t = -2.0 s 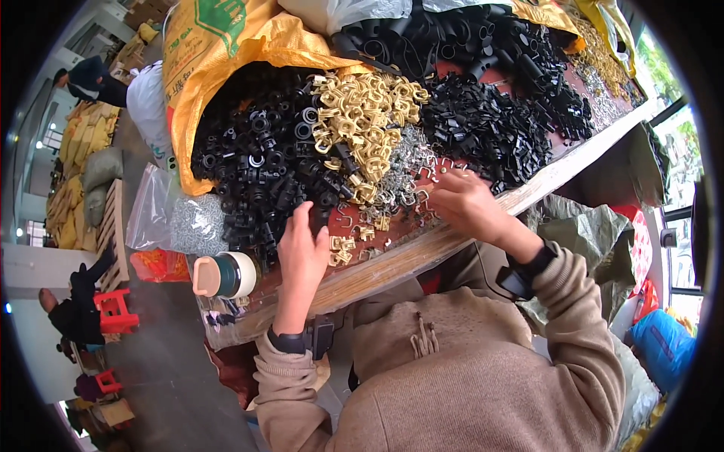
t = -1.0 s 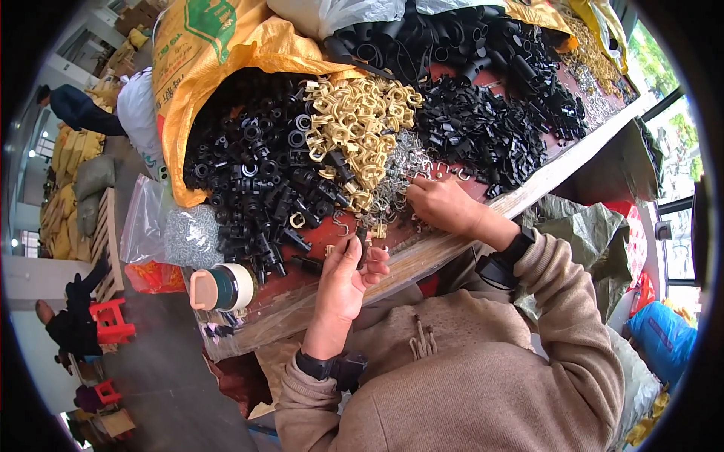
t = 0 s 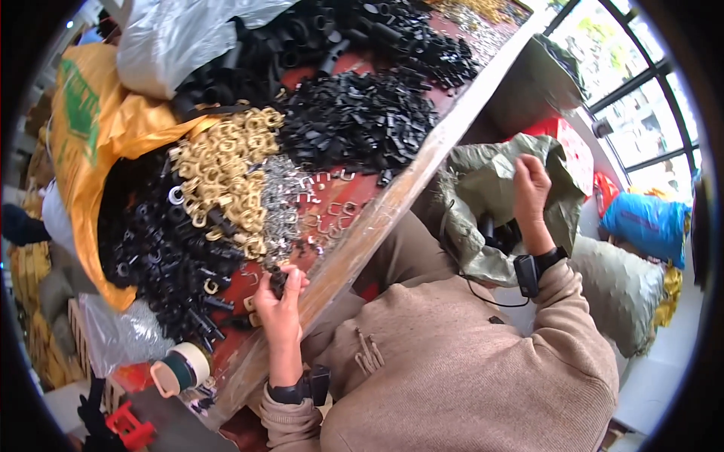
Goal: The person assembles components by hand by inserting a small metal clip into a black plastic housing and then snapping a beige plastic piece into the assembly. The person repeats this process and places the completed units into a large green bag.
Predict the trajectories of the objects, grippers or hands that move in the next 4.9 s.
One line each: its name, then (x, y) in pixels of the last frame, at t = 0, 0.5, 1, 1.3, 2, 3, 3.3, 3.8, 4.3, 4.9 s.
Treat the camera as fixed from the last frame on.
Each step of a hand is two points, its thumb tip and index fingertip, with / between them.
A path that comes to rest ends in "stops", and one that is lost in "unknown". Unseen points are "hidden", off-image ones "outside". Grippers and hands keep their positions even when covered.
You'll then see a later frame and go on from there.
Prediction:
black plastic housing: (277, 281) (277, 282) (273, 283) (271, 284) (266, 315) (283, 295) (269, 292) (288, 288) (289, 288) (304, 277)
large green woven bag: (503, 209) (512, 209) (514, 208) (512, 194) (499, 183) stops
right hand: (513, 163)/(511, 163) (484, 229)/(492, 215) (495, 194)/(497, 185) (485, 133)/(462, 133) (323, 272)/(314, 269) (296, 279)/(305, 285) (297, 277)/(302, 269) (302, 272)/(308, 278) (308, 277)/(309, 278) (324, 290)/(316, 280)

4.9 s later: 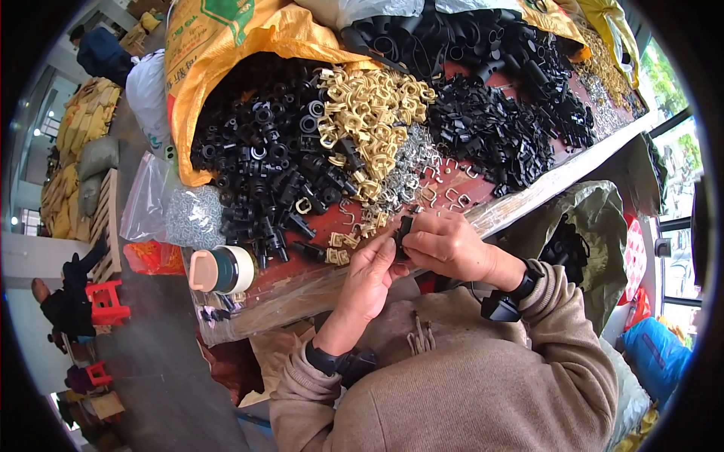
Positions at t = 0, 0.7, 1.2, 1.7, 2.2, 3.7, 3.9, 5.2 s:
black plastic housing: (403, 237) (407, 238) (391, 227) (382, 216) (382, 221) (393, 244) (366, 242) (383, 224)
small U-shaped metal clip: hidden hidden hidden (401, 212) (402, 222) (394, 250) (370, 248) (387, 231)
left hand: (389, 240)/(400, 222) (397, 247)/(409, 236) (379, 238)/(389, 231) (371, 229)/(378, 213) (371, 234)/(380, 219) (384, 258)/(393, 246) (362, 254)/(369, 243) (375, 237)/(376, 228)
right hand: (416, 257)/(415, 245) (419, 237)/(422, 230) (413, 185)/(415, 183) (407, 212)/(405, 220) (412, 220)/(414, 226) (409, 257)/(407, 240) (401, 233)/(397, 222) (388, 216)/(388, 224)

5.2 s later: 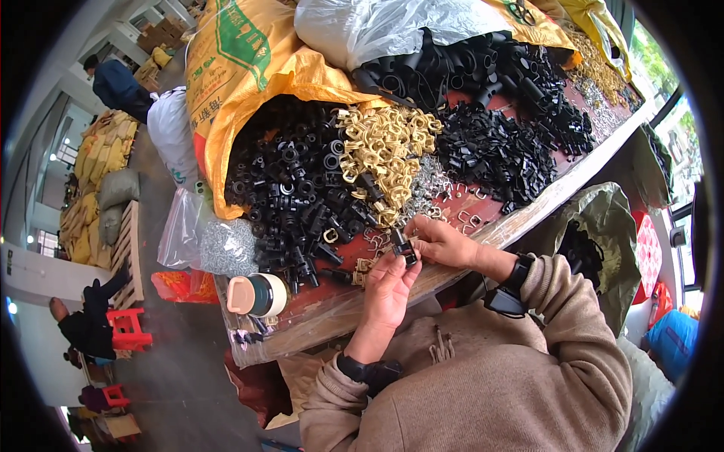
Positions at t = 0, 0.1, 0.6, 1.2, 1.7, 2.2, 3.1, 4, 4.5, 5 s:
black plastic housing: (404, 247) (398, 246) (409, 250) (404, 247) (419, 254) (421, 259) (416, 258) (429, 245) (438, 253) (430, 252)
beige plastic piece: hidden hidden hidden (423, 240) (418, 259) (421, 263) (417, 263) (429, 253) (428, 256) (428, 258)
small flat black plastic piece: hidden hidden hidden hidden hidden hidden (496, 174) (437, 250) hidden hidden
left hand: (397, 260)/(398, 252) (395, 260)/(394, 251) (404, 262)/(406, 251) (401, 260)/(399, 249) (410, 266)/(414, 256) (413, 265)/(421, 257) (410, 266)/(415, 257) (426, 260)/(430, 247) (426, 262)/(437, 258) (418, 254)/(427, 245)
right hand: (408, 240)/(408, 248) (411, 238)/(411, 247) (413, 234)/(414, 241) (429, 233)/(428, 242) (423, 258)/(423, 248) (519, 209)/(535, 194) (494, 176)/(500, 186) (439, 260)/(443, 257) (446, 267)/(443, 249) (478, 102)/(488, 101)

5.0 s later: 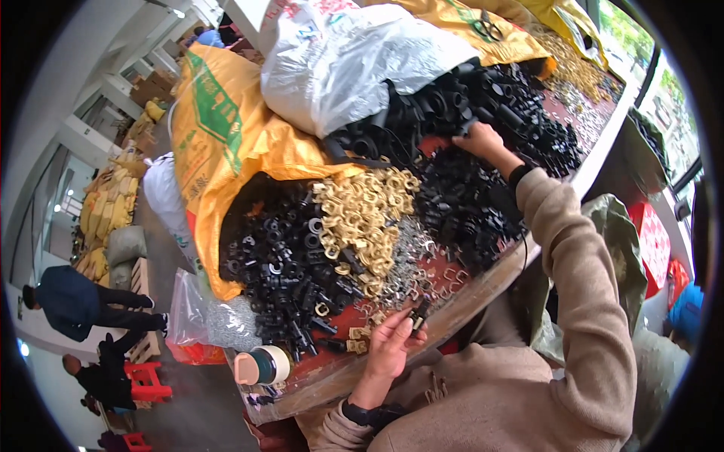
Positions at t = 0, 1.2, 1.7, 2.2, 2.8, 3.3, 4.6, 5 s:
black plastic housing: (419, 315) (416, 321) (410, 327) (411, 331) (416, 342) (418, 344) hidden hidden
beige plastic piece: (416, 322) (409, 325) (405, 327) (408, 332) (413, 341) hidden hidden hidden
black plastic tube sleeve: (466, 128) (449, 294) (430, 319) (426, 327) (434, 342) (434, 343) hidden hidden
left hand: (405, 320)/(415, 308) (402, 330)/(408, 313) (404, 331)/(406, 316) (409, 335)/(409, 322) (414, 342)/(419, 330) (414, 340)/(418, 331) (370, 334)/(359, 319) (388, 335)/(379, 321)
right hand: (457, 144)/(467, 139) (461, 299)/(439, 277) (446, 324)/(425, 302) (438, 336)/(416, 315) (448, 347)/(428, 329) (437, 353)/(426, 332) (597, 261)/(602, 248) (436, 314)/(433, 307)

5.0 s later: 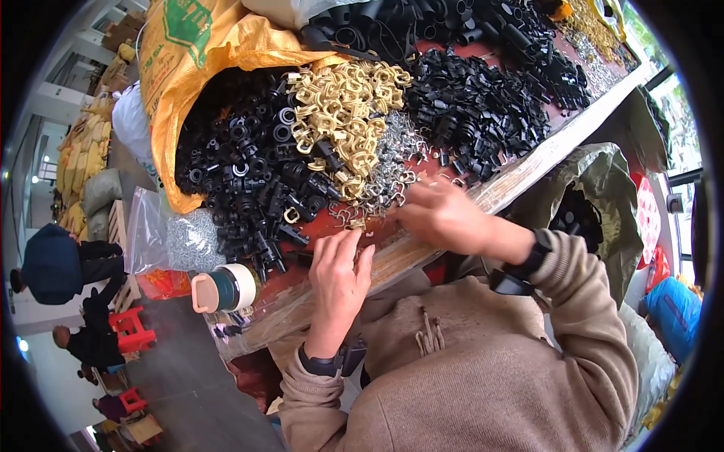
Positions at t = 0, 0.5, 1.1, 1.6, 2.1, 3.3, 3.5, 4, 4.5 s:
black plastic housing: (299, 259) (299, 259) (299, 259) (299, 259) (299, 259) (299, 259) (299, 259) (317, 252) (337, 246)
left hand: (368, 247)/(358, 229) (361, 244)/(353, 230) (355, 236)/(349, 233) (364, 233)/(362, 232) (371, 225)/(374, 226) (383, 233)/(387, 241) (383, 239)/(387, 244) (320, 268)/(313, 257) (306, 254)/(316, 236)
right hand: (425, 225)/(422, 216) (361, 229)/(364, 225) (362, 228)/(369, 241) (381, 239)/(385, 231) (397, 219)/(401, 213) (411, 247)/(399, 237) (407, 248)/(399, 239) (414, 235)/(410, 230) (402, 247)/(401, 243)

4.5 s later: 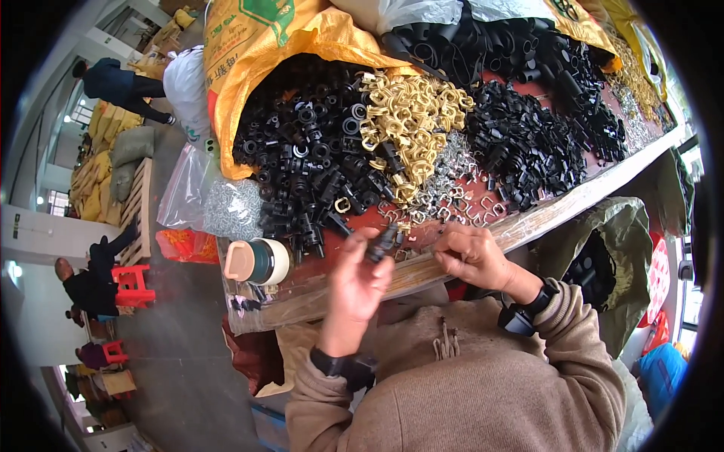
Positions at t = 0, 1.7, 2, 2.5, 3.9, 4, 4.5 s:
black plastic housing: (385, 242) (436, 253) (437, 262) (435, 253) (426, 251) (428, 250) (415, 235)
left hand: (353, 243)/(366, 229) (424, 263)/(435, 254) (435, 271)/(443, 256) (429, 265)/(439, 254) (415, 260)/(428, 252) (416, 261)/(430, 251) (405, 249)/(418, 238)
right hand: (442, 255)/(442, 252) (450, 274)/(451, 265) (451, 275)/(455, 267) (445, 266)/(450, 261) (461, 200)/(461, 188) (462, 199)/(463, 189) (448, 214)/(440, 216)

